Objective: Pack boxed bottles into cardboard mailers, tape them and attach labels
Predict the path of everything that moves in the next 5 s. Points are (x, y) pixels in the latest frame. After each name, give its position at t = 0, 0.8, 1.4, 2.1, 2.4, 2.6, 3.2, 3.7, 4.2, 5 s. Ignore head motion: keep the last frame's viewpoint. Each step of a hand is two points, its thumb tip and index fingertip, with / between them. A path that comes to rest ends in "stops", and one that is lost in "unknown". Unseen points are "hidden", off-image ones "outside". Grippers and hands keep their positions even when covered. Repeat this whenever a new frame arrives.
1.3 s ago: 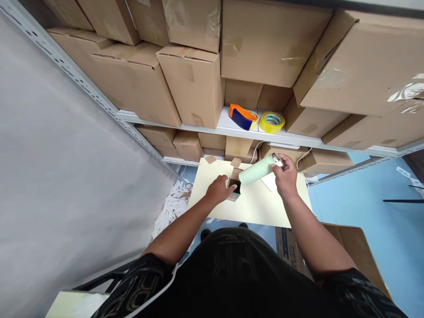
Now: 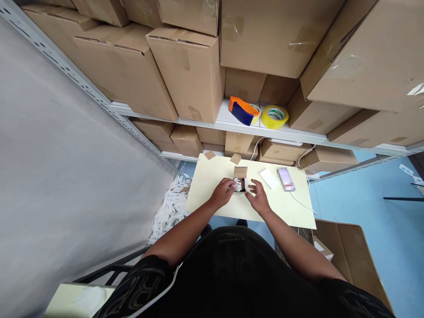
green and white bottle box: (239, 185) (238, 185) (237, 186) (213, 167) (210, 161) stops
orange and blue tape dispenser: (244, 111) (244, 111) (244, 111) (244, 111) (244, 111) (244, 111) (249, 155) (256, 192) (257, 189) (260, 187)
left hand: (234, 187)/(235, 186) (233, 190)/(237, 187) (235, 194)/(233, 182) (213, 175)/(212, 164) (206, 169)/(204, 159) (203, 175)/(201, 167) (198, 186)/(199, 184) (223, 203)/(222, 201) (216, 229)/(216, 226) outside
right hand: (245, 192)/(249, 179) (242, 192)/(243, 187) (244, 190)/(244, 185) (217, 179)/(217, 165) (212, 168)/(214, 157) (233, 140)/(236, 130) (248, 168)/(251, 162) (262, 201)/(260, 199) (258, 199)/(257, 196) (201, 271)/(203, 259)

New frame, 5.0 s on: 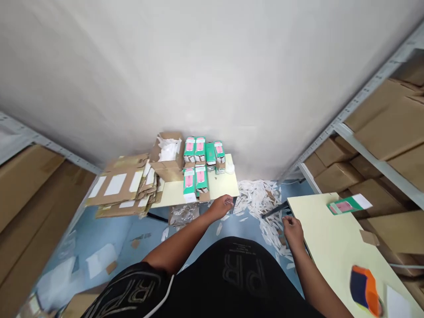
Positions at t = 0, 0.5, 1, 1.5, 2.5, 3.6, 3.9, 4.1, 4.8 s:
brown cardboard mailer: (118, 183) (118, 183) (118, 183) (121, 186) (71, 176) (340, 233) (353, 229) (360, 226) (368, 232)
left hand: (233, 204)/(234, 202) (200, 198)/(200, 195) (116, 212)/(116, 213) (97, 198)/(91, 199) (32, 195)/(37, 193) (306, 192)/(303, 188) (332, 193)/(326, 194) (339, 196)/(335, 198) (342, 208)/(347, 208)
right hand: (284, 217)/(285, 218) (241, 183)/(242, 184) (190, 184)/(193, 187) (157, 193)/(163, 197) (159, 202)/(164, 206) (364, 272)/(364, 266) (371, 273)/(373, 272) (363, 263)/(365, 257) (371, 251)/(363, 248)

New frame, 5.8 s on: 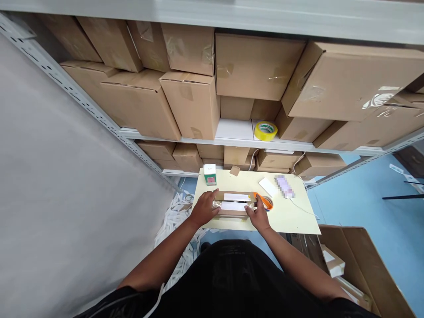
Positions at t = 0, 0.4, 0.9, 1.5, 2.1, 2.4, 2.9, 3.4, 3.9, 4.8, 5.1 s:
orange and blue tape dispenser: (265, 201) (262, 202) (261, 200) (238, 194) (235, 197) (234, 198) (236, 204) (233, 203) (233, 206) (231, 213) (247, 211)
brown cardboard mailer: (235, 204) (234, 204) (235, 204) (226, 215) (226, 215) (226, 215) (226, 215) (228, 214) (235, 215) (233, 217) (242, 217)
left hand: (218, 207)/(219, 192) (223, 202)/(221, 202) (217, 200)/(217, 196) (217, 198)/(220, 198) (221, 193)/(222, 197) (221, 196)/(221, 198) (202, 201)/(203, 202) (213, 207)/(213, 196) (228, 222)/(223, 202) (228, 226)/(223, 205) (234, 225)/(230, 205)
right hand: (247, 206)/(256, 195) (257, 208)/(257, 201) (263, 206)/(264, 207) (236, 192)/(244, 198) (234, 197)/(244, 201) (234, 198)/(245, 202) (235, 204)/(246, 207) (232, 203)/(243, 205) (231, 205)/(242, 206) (231, 214)/(240, 211) (247, 213)/(255, 212)

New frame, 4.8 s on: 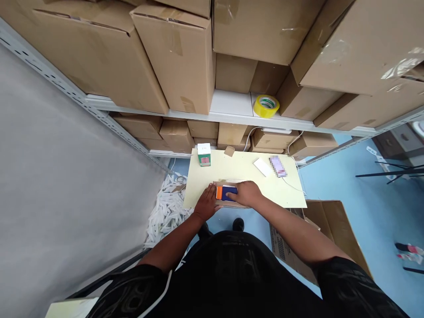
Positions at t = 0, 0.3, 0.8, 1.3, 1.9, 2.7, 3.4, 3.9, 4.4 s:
orange and blue tape dispenser: (227, 193) (243, 191) (286, 192) (273, 200) (277, 192) stops
brown cardboard mailer: (230, 197) (239, 196) (244, 189) (244, 190) (248, 193) (240, 186) stops
left hand: (224, 205)/(218, 186) (229, 204)/(225, 186) (233, 200)/(229, 183) (234, 201)/(229, 183) (231, 198)/(227, 185) (224, 195)/(220, 182) (218, 192)/(219, 187) (225, 189)/(224, 185) (225, 190)/(223, 182)
right hand: (228, 194)/(236, 191) (244, 193)/(252, 191) (287, 190)/(294, 196) (274, 195)/(279, 204) (271, 188)/(262, 194) (258, 196)/(254, 190) (268, 194)/(265, 188) unknown

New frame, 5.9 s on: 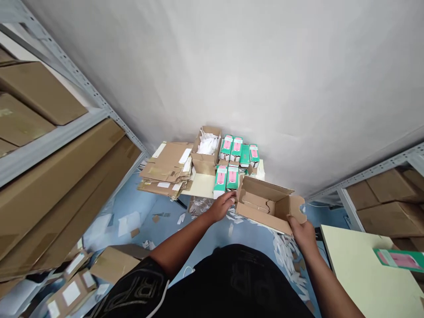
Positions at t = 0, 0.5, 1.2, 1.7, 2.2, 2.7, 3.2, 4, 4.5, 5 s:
green and white bottle box: (401, 260) (401, 260) (401, 260) (401, 260) (401, 260) (401, 260) (401, 260) (401, 260) (401, 260) (401, 247)
brown cardboard mailer: (267, 204) (242, 178) (226, 172) (223, 169) (221, 168) (227, 169) (265, 182) (383, 261) (393, 264) (392, 265)
wad of white packing paper: hidden hidden hidden (208, 144) (203, 133) (225, 175) (263, 185) (366, 259) (375, 262) (376, 263)
left hand: (235, 199)/(240, 196) (205, 164)/(206, 163) (206, 154)/(205, 148) (202, 143)/(203, 141) (193, 129)/(194, 127) (207, 150)/(213, 145) (247, 159)/(249, 148) (356, 227)/(362, 228) (392, 227)/(389, 226) outside
right hand: (289, 215)/(287, 217) (262, 179)/(260, 182) (243, 172)/(243, 175) (238, 170)/(239, 174) (236, 170)/(237, 173) (241, 172)/(241, 176) (290, 197)/(286, 199) (397, 298)/(390, 295) (420, 306)/(415, 309) outside

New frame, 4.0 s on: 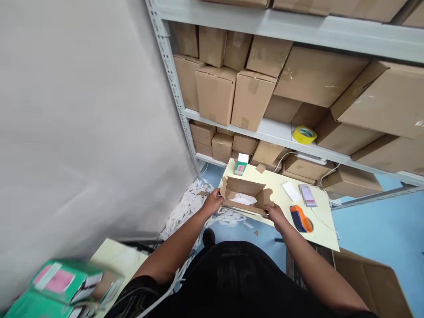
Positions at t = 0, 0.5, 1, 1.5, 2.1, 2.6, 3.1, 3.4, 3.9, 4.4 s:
green and white bottle box: (241, 164) (241, 164) (240, 164) (251, 172) (249, 185) (246, 186) (252, 194) (235, 213) (170, 293) outside
brown cardboard mailer: (246, 196) (248, 185) (249, 186) (249, 186) (248, 182) (247, 186) (252, 193) (237, 209) (176, 284) outside
wad of white packing paper: (244, 199) (246, 189) (246, 189) (246, 189) hidden hidden hidden hidden hidden hidden
left hand: (223, 199)/(225, 191) (229, 170)/(228, 169) (249, 158)/(242, 151) (239, 161)/(234, 158) (236, 183)/(237, 179) (232, 186)/(233, 182) (239, 199)/(236, 196) (222, 234)/(217, 228) outside outside
right hand: (264, 207)/(262, 205) (267, 193)/(268, 191) (278, 193)/(276, 193) (272, 176)/(268, 181) (264, 191)/(266, 193) (262, 191)/(261, 193) unknown

